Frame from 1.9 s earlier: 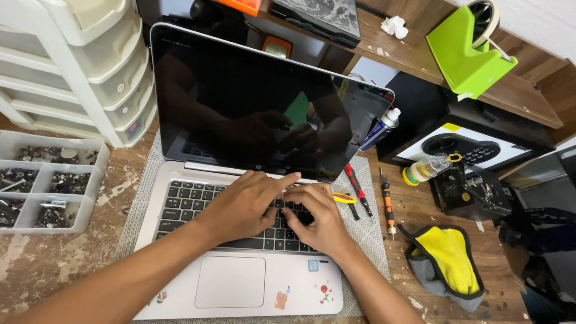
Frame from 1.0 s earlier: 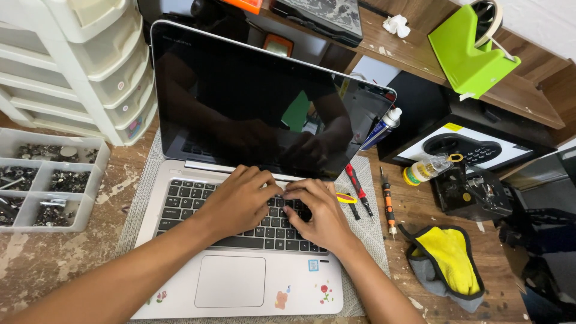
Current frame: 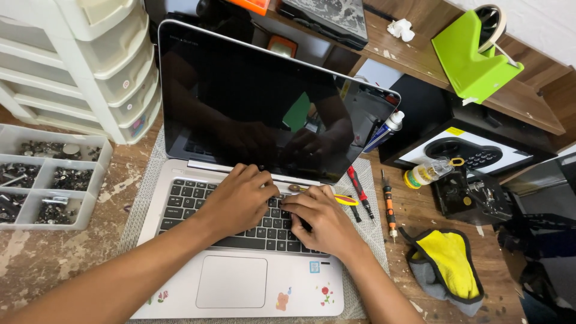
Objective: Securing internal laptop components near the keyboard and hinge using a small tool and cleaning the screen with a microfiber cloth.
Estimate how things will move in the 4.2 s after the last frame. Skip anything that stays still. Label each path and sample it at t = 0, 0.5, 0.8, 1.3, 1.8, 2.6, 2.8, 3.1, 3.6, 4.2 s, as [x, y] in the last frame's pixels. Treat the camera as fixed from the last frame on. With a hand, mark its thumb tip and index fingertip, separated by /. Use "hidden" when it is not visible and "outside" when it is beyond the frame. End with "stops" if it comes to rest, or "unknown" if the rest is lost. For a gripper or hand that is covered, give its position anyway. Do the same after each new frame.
small yellow-handled tool: [331, 196] [331, 196] [331, 196] [331, 197] [335, 196] [318, 191] [318, 189] [314, 189] [304, 206] [305, 205]
left hand: [261, 202]/[272, 195] [260, 201]/[271, 195] [260, 199]/[271, 196] [260, 200]/[271, 195] [261, 199]/[272, 201] [260, 208]/[276, 212] [258, 207]/[276, 208] [262, 200]/[278, 190] [259, 196]/[280, 176] [272, 220]/[283, 185]
right hand: [292, 215]/[282, 212] [296, 214]/[283, 210] [300, 218]/[283, 211] [303, 221]/[282, 210] [301, 210]/[286, 204] [314, 193]/[312, 188] [312, 194]/[311, 190] [313, 191]/[308, 193] [302, 210]/[305, 215] [303, 209]/[305, 214]

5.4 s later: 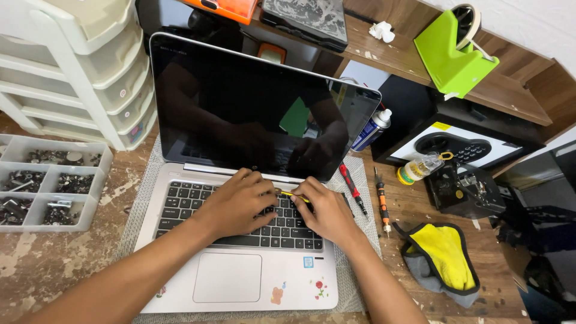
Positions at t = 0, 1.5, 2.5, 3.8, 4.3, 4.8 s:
silver laptop with stickers: [254, 176] [254, 176] [261, 169] stops
small yellow-handled tool: [299, 198] [323, 188] [334, 181] [347, 225] [337, 209] [337, 209]
left hand: [273, 214]/[272, 205] [159, 123]/[153, 109] [177, 113]/[193, 125] [252, 205]/[262, 196] stops
right hand: [294, 199]/[295, 198] [313, 190]/[321, 185] [330, 177]/[334, 175] [343, 192]/[354, 188] [276, 246]/[266, 241] [337, 323]/[354, 311]

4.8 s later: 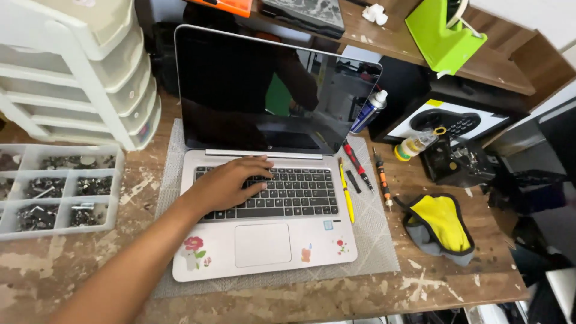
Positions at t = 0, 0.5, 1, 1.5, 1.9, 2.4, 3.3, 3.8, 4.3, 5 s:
yellow and gray microfiber cloth: [438, 226] [431, 216] [391, 161] [278, 157] [220, 149] [202, 71] [284, 100] [315, 83] [245, 83] [220, 138]
left hand: [262, 187]/[270, 181] [259, 176]/[262, 172] [167, 116]/[183, 107] [173, 111]/[201, 112] [178, 104]/[190, 117] [154, 96]/[181, 93] [182, 114]/[201, 129] [177, 106]/[198, 110] [173, 111]/[189, 98] [172, 107]/[191, 102]
right hand: [352, 288]/[367, 277] [421, 226]/[434, 210] [404, 174]/[414, 152] [292, 168]/[278, 157] [221, 157]/[203, 149] [198, 64]/[174, 40] [295, 107]/[287, 75] [313, 93]/[327, 57] [250, 100]/[243, 57] [216, 146]/[199, 136]

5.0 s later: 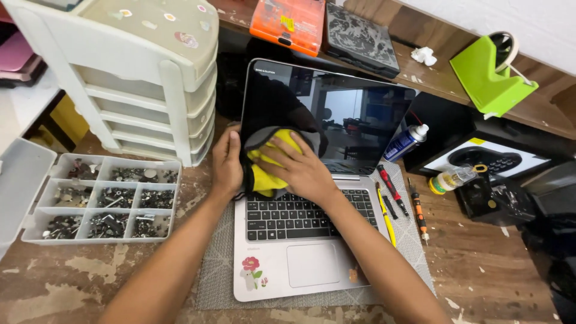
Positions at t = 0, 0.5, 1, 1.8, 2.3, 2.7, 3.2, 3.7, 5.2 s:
yellow and gray microfiber cloth: [275, 162] [340, 148] [369, 140] [339, 113] [275, 145] [342, 157] [389, 154] [479, 237] [475, 258]
left hand: [235, 130]/[250, 127] [236, 129]/[250, 124] [240, 127]/[253, 121] [239, 123]/[250, 119] [224, 120]/[253, 116] [233, 117]/[255, 116] [235, 120]/[249, 117] [240, 121]/[243, 145] [262, 196]/[262, 188]
right hand: [269, 168]/[256, 158] [343, 159]/[342, 132] [360, 143]/[384, 123] [332, 125]/[345, 90] [270, 157]/[254, 141] [341, 168]/[320, 159] [390, 170]/[368, 159] [490, 245]/[484, 218] [382, 204]/[380, 195]

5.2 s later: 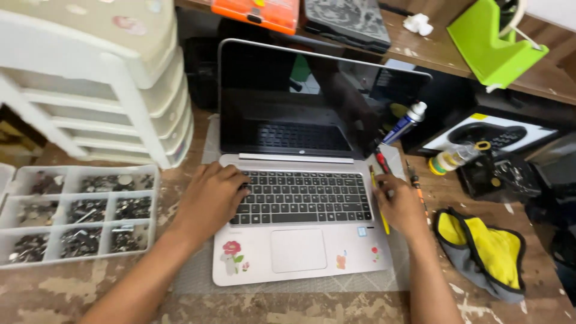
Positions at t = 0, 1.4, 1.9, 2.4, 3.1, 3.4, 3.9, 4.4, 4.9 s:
small yellow-handled tool: [380, 203] [303, 185] [290, 173] [272, 188] [265, 190] [264, 190] [264, 186] [263, 185] [271, 186]
left hand: [246, 194]/[247, 185] [249, 193]/[249, 188] [247, 190]/[248, 185] [233, 165]/[242, 155] [217, 165]/[229, 171] [215, 164]/[223, 171] [226, 154]/[233, 151] [241, 156]/[240, 159] [236, 155]/[236, 159]
right hand: [377, 190]/[374, 180] [301, 188]/[300, 184] [285, 174]/[283, 172] [270, 186]/[270, 189] [263, 191]/[269, 195] [262, 191]/[269, 196] [264, 188]/[270, 192] [262, 188]/[268, 193] [270, 186]/[275, 191]

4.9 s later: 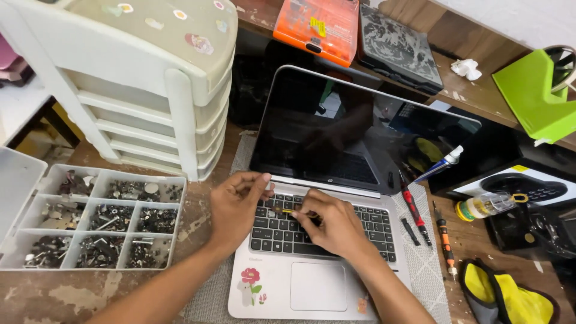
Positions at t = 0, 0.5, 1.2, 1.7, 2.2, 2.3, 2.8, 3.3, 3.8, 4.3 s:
small yellow-handled tool: [298, 212] [287, 213] [304, 208] [312, 205] [311, 207] [311, 205] [311, 200] [310, 205] [318, 193] [324, 204]
left hand: [268, 177]/[267, 180] [270, 176]/[270, 180] [280, 183]/[279, 186] [288, 202]/[289, 186] [290, 208]/[291, 196] [289, 204]/[290, 192] [288, 200]/[290, 187] [288, 201]/[288, 186] [284, 201]/[294, 193] [280, 206]/[283, 210]
right hand: [297, 213]/[302, 218] [283, 216]/[292, 223] [298, 204]/[299, 210] [304, 197]/[305, 204] [301, 199]/[304, 208] [303, 196]/[305, 205] [307, 195]/[306, 202] [304, 198]/[305, 205] [312, 192]/[316, 195] [290, 209]/[289, 208]

